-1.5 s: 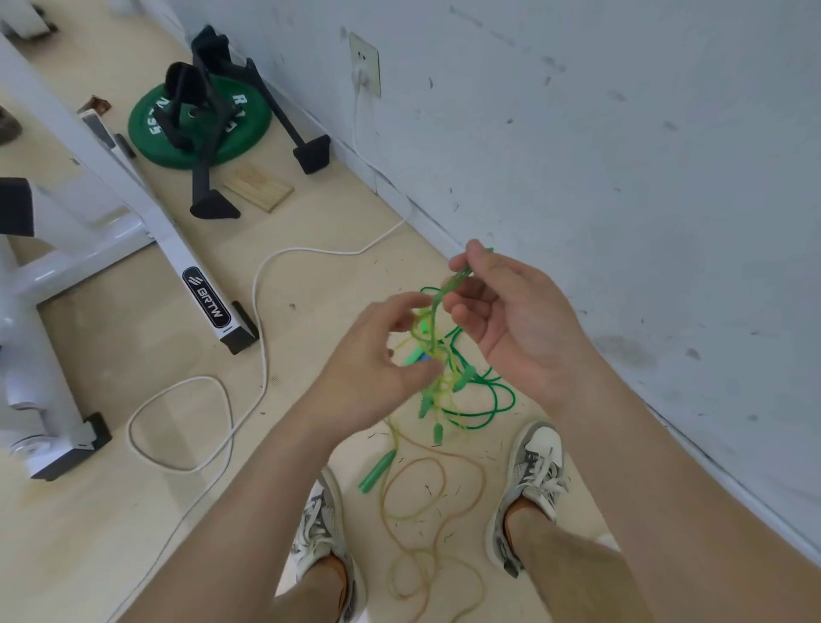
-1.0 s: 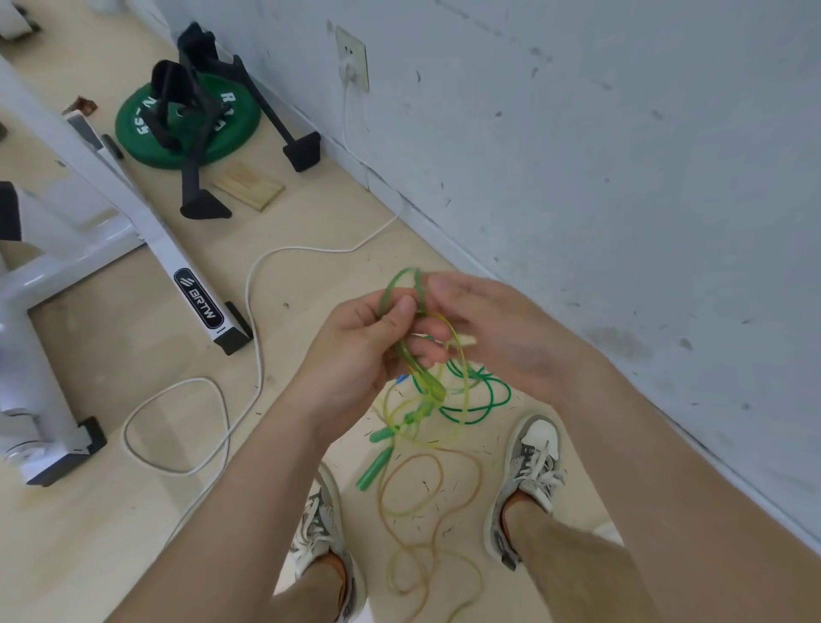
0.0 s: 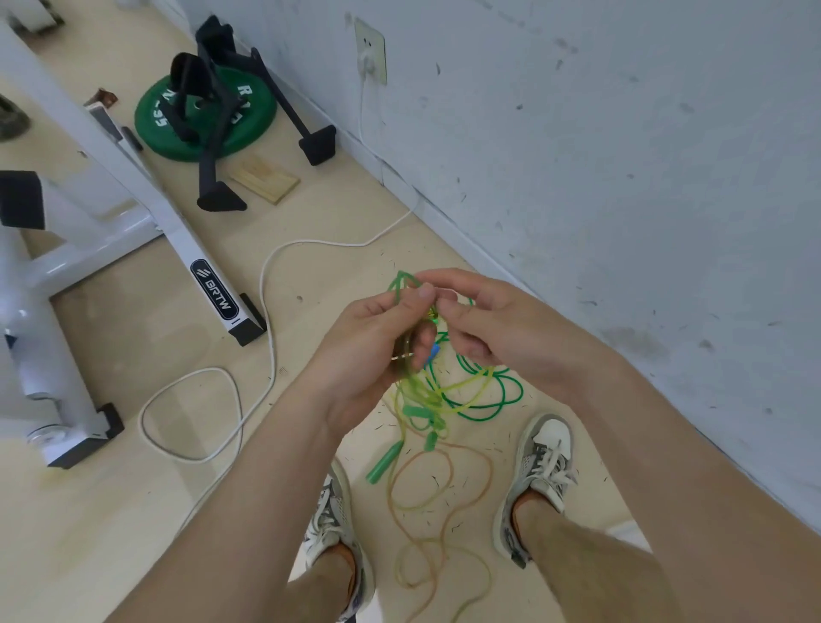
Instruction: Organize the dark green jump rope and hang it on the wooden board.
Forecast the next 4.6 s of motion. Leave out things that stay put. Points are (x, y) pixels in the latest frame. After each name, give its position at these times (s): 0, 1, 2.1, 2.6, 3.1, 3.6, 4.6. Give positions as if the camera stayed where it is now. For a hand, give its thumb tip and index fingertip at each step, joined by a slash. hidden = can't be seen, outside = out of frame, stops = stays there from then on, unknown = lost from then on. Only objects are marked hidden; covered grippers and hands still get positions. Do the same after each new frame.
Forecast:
dark green jump rope with translucent green handles: (408, 337) (400, 322) (494, 318) (423, 393) (447, 333) (465, 315) (472, 337)
yellow jump rope with green handles: (423, 398) (401, 399) (436, 392) (440, 426) (431, 385) (452, 387) (439, 397)
left hand: (433, 290)/(452, 308) (351, 242)/(374, 262) (465, 342)/(472, 341) (455, 339)/(461, 320) (373, 374)/(422, 348) (471, 339)/(478, 305) (385, 344)/(411, 333)
right hand: (435, 305)/(408, 283) (414, 368)/(407, 388) (543, 234)/(527, 254) (448, 266)/(423, 288) (567, 226)/(514, 231) (477, 244)/(447, 272) (612, 225)/(566, 250)

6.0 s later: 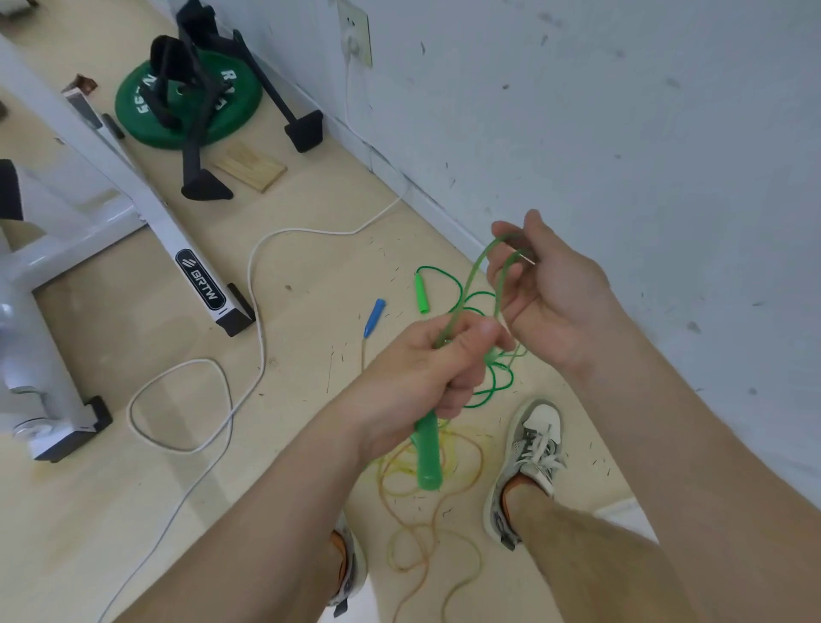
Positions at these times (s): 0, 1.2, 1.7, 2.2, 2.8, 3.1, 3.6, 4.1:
dark green jump rope with translucent green handles: (452, 331) (420, 333) (411, 334) (463, 263) (444, 335) (441, 371) (455, 301) (483, 301)
left hand: (494, 318)/(505, 351) (358, 230)/(345, 234) (397, 262)/(351, 316) (419, 305)/(445, 296) (438, 338)/(438, 348) (458, 372)/(443, 354) (436, 300)/(448, 324) (463, 340)/(452, 355)
right hand: (524, 209)/(490, 232) (398, 330)/(398, 366) (378, 369)/(420, 375) (419, 319)/(460, 302) (418, 360)/(461, 365) (432, 400)/(465, 404) (437, 341)/(473, 360) (477, 335)/(493, 332)

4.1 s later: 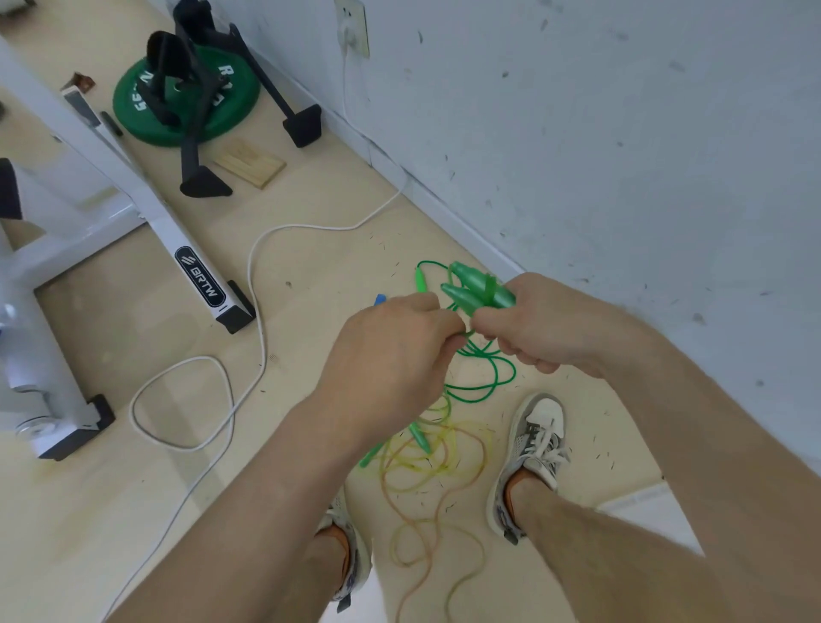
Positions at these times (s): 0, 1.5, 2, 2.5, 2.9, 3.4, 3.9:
dark green jump rope with translucent green handles: (482, 293) (480, 282) (444, 359) (421, 337) (474, 265) (449, 366) (416, 379)
left hand: (462, 333)/(451, 348) (471, 332)/(447, 357) (457, 344)/(452, 340) (442, 316)/(429, 317) (452, 309)/(463, 325) (454, 348)/(456, 346) (440, 338)/(432, 341)
right hand: (477, 327)/(493, 325) (488, 322)/(502, 313) (464, 360)/(466, 363) (428, 357)/(432, 303) (470, 315)/(481, 288) (462, 376)/(451, 348) (380, 302)/(410, 364)

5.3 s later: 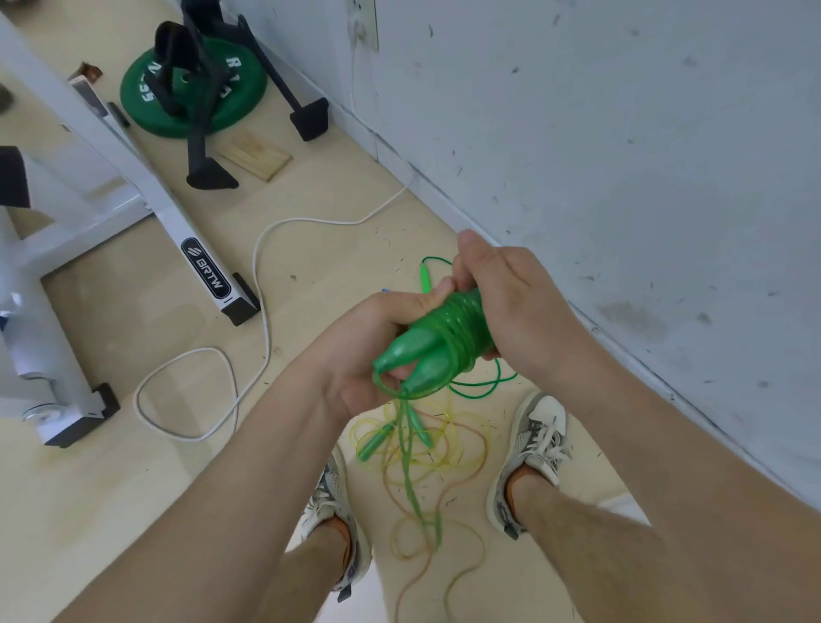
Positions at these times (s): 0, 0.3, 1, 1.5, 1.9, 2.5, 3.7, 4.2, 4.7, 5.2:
dark green jump rope with translucent green handles: (440, 340) (451, 277) (476, 289) (427, 349) (441, 255) (433, 346) (430, 279) (442, 312) (427, 356) (468, 284)
left hand: (463, 288)/(490, 333) (452, 308)/(461, 323) (474, 315)/(450, 329) (435, 308)/(427, 312) (432, 286)/(452, 298) (433, 296)/(425, 304) (425, 279)/(438, 296) (421, 324)/(419, 337) (421, 307)/(413, 305) (441, 299)/(448, 327)
right hand: (463, 228)/(463, 303) (500, 225)/(491, 272) (464, 283)/(476, 285) (451, 309)/(428, 305) (477, 261)/(455, 253) (462, 305)/(441, 311) (435, 307)/(438, 266) (427, 323)/(438, 329) (396, 365)/(416, 377) (464, 249)/(462, 280)

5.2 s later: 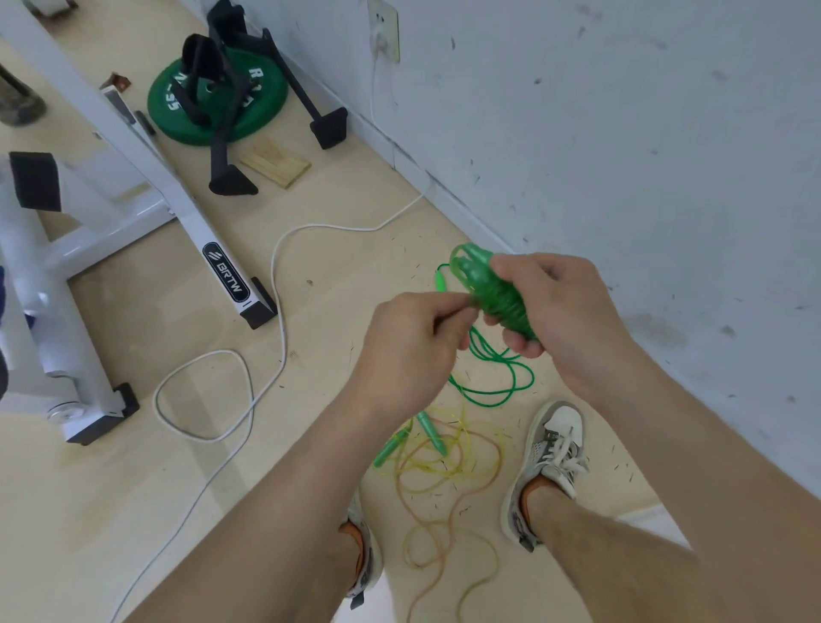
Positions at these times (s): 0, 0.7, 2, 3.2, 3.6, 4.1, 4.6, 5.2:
dark green jump rope with translucent green handles: (494, 293) (496, 348) (489, 316) (514, 280) (504, 285) (491, 293) (478, 306) (485, 325)
left hand: (466, 308)/(473, 335) (472, 362)/(460, 354) (430, 254)/(435, 237) (452, 229)/(466, 213) (463, 251)/(477, 201) (448, 252)/(468, 237) (444, 270)/(434, 239) (440, 317)/(446, 272)
right hand: (491, 258)/(488, 289) (470, 369)/(468, 354) (464, 285)/(455, 297) (510, 249)/(467, 278) (502, 249)/(474, 287) (481, 254)/(462, 293) (469, 263)/(453, 299) (462, 284)/(445, 316)

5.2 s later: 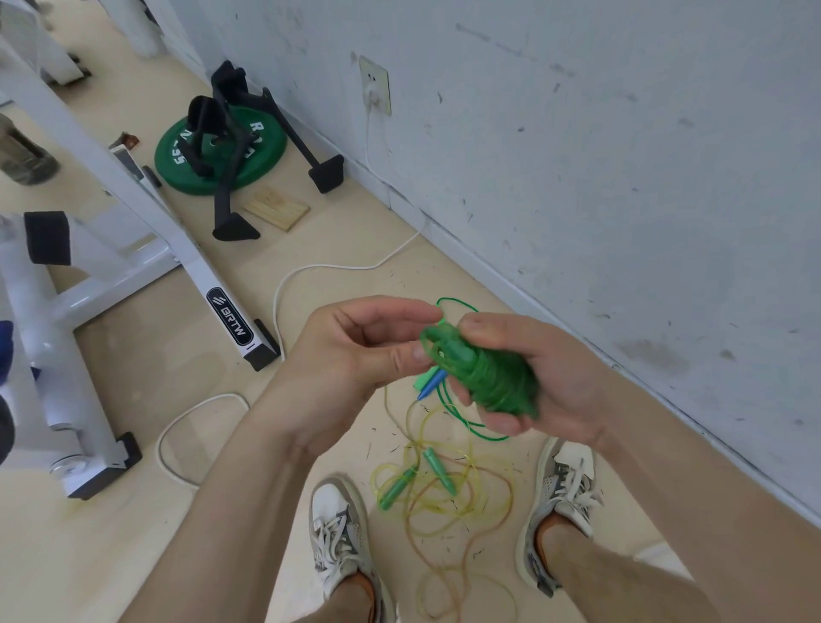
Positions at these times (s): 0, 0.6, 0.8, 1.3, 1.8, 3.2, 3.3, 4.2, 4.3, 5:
dark green jump rope with translucent green handles: (485, 371) (477, 369) (476, 362) (470, 366) (470, 352) (463, 406) (425, 389) (464, 396) (484, 375) hidden
left hand: (442, 366)/(445, 323) (450, 333)/(439, 310) (441, 344)/(440, 300) (423, 354)/(431, 361) (436, 345)/(434, 369) (448, 346)/(400, 363) (432, 330)/(393, 359) (428, 267)/(424, 317) (443, 232)/(432, 298) unknown
right hand: (461, 332)/(446, 362) (454, 334)/(448, 336) (458, 327)/(448, 330) (450, 340)/(448, 342) (444, 343)/(447, 327) (441, 404)/(423, 399) (435, 406)/(437, 331) (430, 374)/(408, 350) (425, 348)/(432, 284) unknown

